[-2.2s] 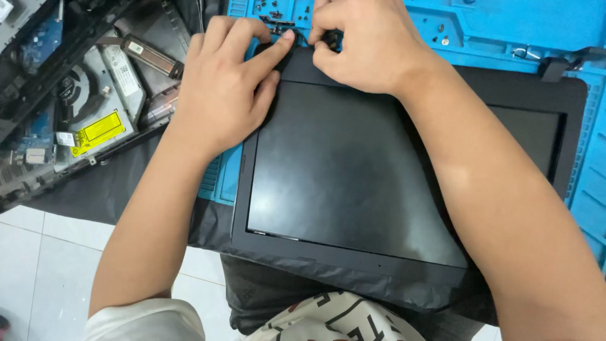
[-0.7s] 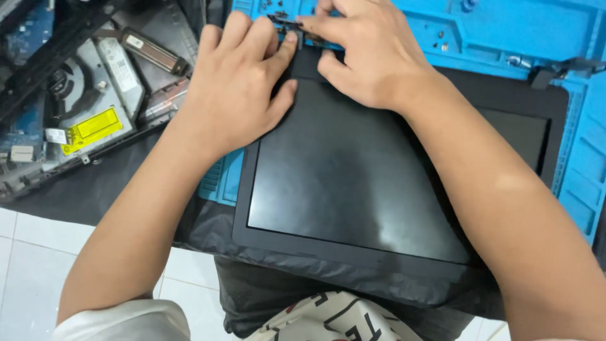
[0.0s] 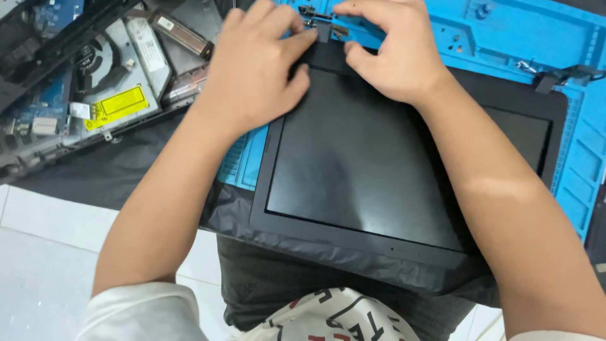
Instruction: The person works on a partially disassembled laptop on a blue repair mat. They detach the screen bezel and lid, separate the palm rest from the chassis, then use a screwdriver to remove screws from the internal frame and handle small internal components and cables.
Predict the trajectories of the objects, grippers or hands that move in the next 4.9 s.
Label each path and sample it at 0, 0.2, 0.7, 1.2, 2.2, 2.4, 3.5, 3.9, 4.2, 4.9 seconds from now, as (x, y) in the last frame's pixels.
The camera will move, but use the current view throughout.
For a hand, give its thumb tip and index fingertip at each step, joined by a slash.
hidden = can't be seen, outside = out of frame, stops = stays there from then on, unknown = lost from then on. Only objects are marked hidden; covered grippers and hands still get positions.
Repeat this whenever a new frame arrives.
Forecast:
black Acer laptop screen assembly: (405, 159) (405, 159) (405, 159) (405, 159) (405, 159) (405, 159) (464, 145) (467, 142) (468, 145) (462, 136)
left hand: (298, 72)/(307, 41) (279, 76)/(288, 58) (295, 68)/(295, 58) (323, 114)/(333, 71) (284, 249)/(266, 174) (285, 240)/(268, 175) (291, 191)/(282, 189) (321, 237)/(315, 224) (331, 233)/(328, 224) (392, 224)/(403, 223)
right hand: (362, 47)/(346, 12) (357, 51)/(356, 38) (326, 87)/(304, 62) (362, 109)/(357, 70) (321, 259)/(329, 205) (321, 248)/(326, 209) (448, 237)/(449, 245) (411, 222)/(415, 227) (386, 218)/(388, 230) (500, 238)/(503, 253)

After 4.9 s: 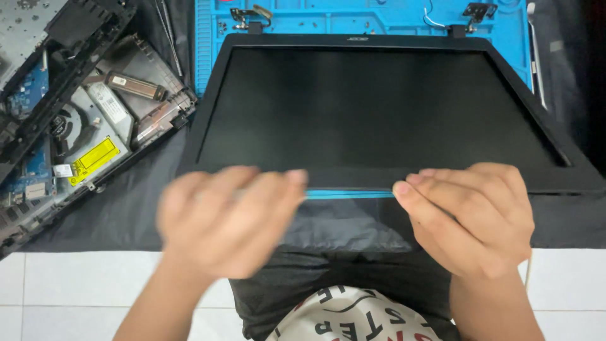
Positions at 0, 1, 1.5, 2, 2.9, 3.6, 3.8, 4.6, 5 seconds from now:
black Acer laptop screen assembly: (369, 107) (388, 114) (392, 122) (364, 141) (390, 115) (492, 136) (477, 141) (443, 154) (433, 155)
left hand: (294, 183)/(293, 176) (436, 204)/(442, 187) (463, 212)/(477, 204) (437, 239)/(440, 234) (459, 227)/(348, 131) (311, 169)/(253, 153) (307, 190)/(254, 178) (303, 225)/(276, 204) (265, 229)/(271, 191)
right hand: (403, 177)/(401, 186) (501, 202)/(511, 212) (514, 211)/(536, 219) (488, 191)/(502, 139) outside outside unknown

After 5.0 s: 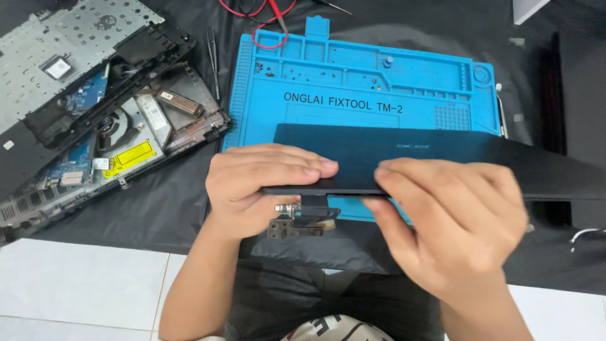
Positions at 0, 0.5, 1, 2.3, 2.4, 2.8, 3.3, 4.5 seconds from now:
black Acer laptop screen assembly: (421, 156) (408, 157) (400, 154) (429, 151) (424, 149) (430, 108) (410, 76) (366, 138)
left hand: (308, 197)/(313, 172) (307, 212)/(313, 181) (308, 206)/(312, 175) (298, 164)/(303, 143) (296, 154)/(293, 141) (256, 104)/(258, 96) (269, 98)/(277, 101) (271, 103)/(256, 93)
right hand: (372, 186)/(391, 173) (339, 200)/(352, 185) (340, 193)/(354, 180) (489, 160)/(512, 147) (487, 151)/(510, 140) (450, 129)/(489, 106) (515, 118)/(507, 109) (471, 137)/(464, 134)

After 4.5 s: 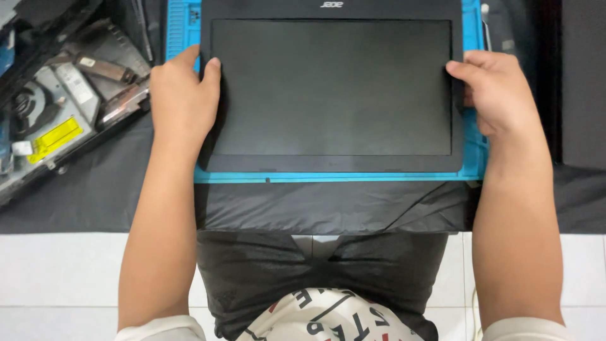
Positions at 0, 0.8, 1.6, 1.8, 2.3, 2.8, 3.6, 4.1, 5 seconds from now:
black Acer laptop screen assembly: (331, 85) (348, 92) (459, 60) (462, 48) (448, 50) (421, 67) (392, 75) (363, 92) (328, 96)
left hand: (214, 60)/(198, 52) (427, 171)/(464, 133) (447, 177)/(500, 127) (479, 145)/(504, 139) (450, 141)/(469, 139) (426, 174)/(424, 177) (438, 160)/(445, 157) (393, 158)/(399, 156) (316, 149)/(316, 154)
right hand: (454, 64)/(447, 62) (468, 71)/(462, 55) (490, 102)/(520, 90) (471, 105)/(499, 91) (455, 121)/(482, 112) (442, 125)/(471, 109) (485, 53)/(498, 37) (472, 55)/(472, 40) (307, 66)/(309, 33)

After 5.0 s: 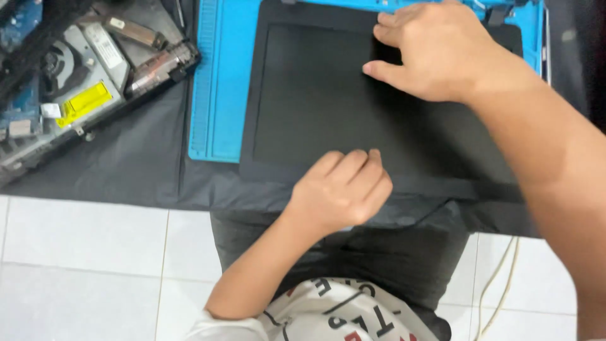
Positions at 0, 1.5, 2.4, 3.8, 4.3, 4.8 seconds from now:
black Acer laptop screen assembly: (388, 106) (385, 109) (384, 113) (393, 91) stops
black palm rest with metal keyboard plate: (24, 33) (24, 33) (24, 33) (24, 33) (24, 33) outside
left hand: (373, 166)/(373, 172) (376, 185)/(380, 171) (369, 212)/(382, 178) (373, 104)/(363, 42) (125, 63)/(64, 7) (55, 2)/outside
right hand: (372, 70)/(380, 33) (280, 67)/(261, 37) (422, 213)/(424, 187) (384, 97)/(403, 40) (412, 63)/(429, 24) unknown

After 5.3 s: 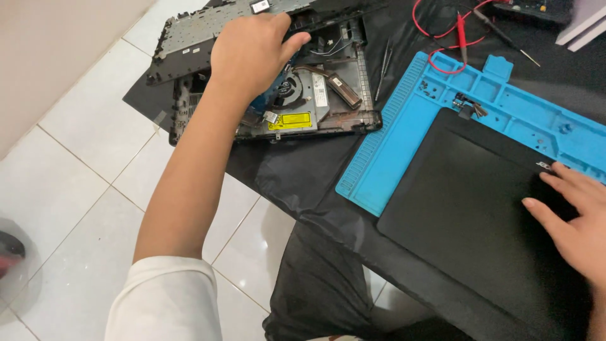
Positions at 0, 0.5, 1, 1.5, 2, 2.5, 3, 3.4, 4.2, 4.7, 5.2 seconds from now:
black palm rest with metal keyboard plate: (251, 11) (265, 7) (267, 13) (267, 11) (274, 17) (278, 20) (319, 65) (446, 222) (515, 289) (593, 304) outside
left hand: (306, 37)/(275, 38) (265, 42)/(272, 28) (301, 45)/(273, 53) (319, 45)/(273, 61) (323, 55)/(289, 67) (325, 70)/(289, 68) (357, 154)/(319, 142) outside/(404, 337) outside outside (453, 257)/(471, 242)
right hand: (531, 202)/(550, 182) (537, 202)/(558, 180) (540, 201)/(561, 179) (540, 201)/(563, 181) (544, 204)/(566, 181) (544, 210)/(567, 186) (550, 215)/(574, 189) outside outside outside outside

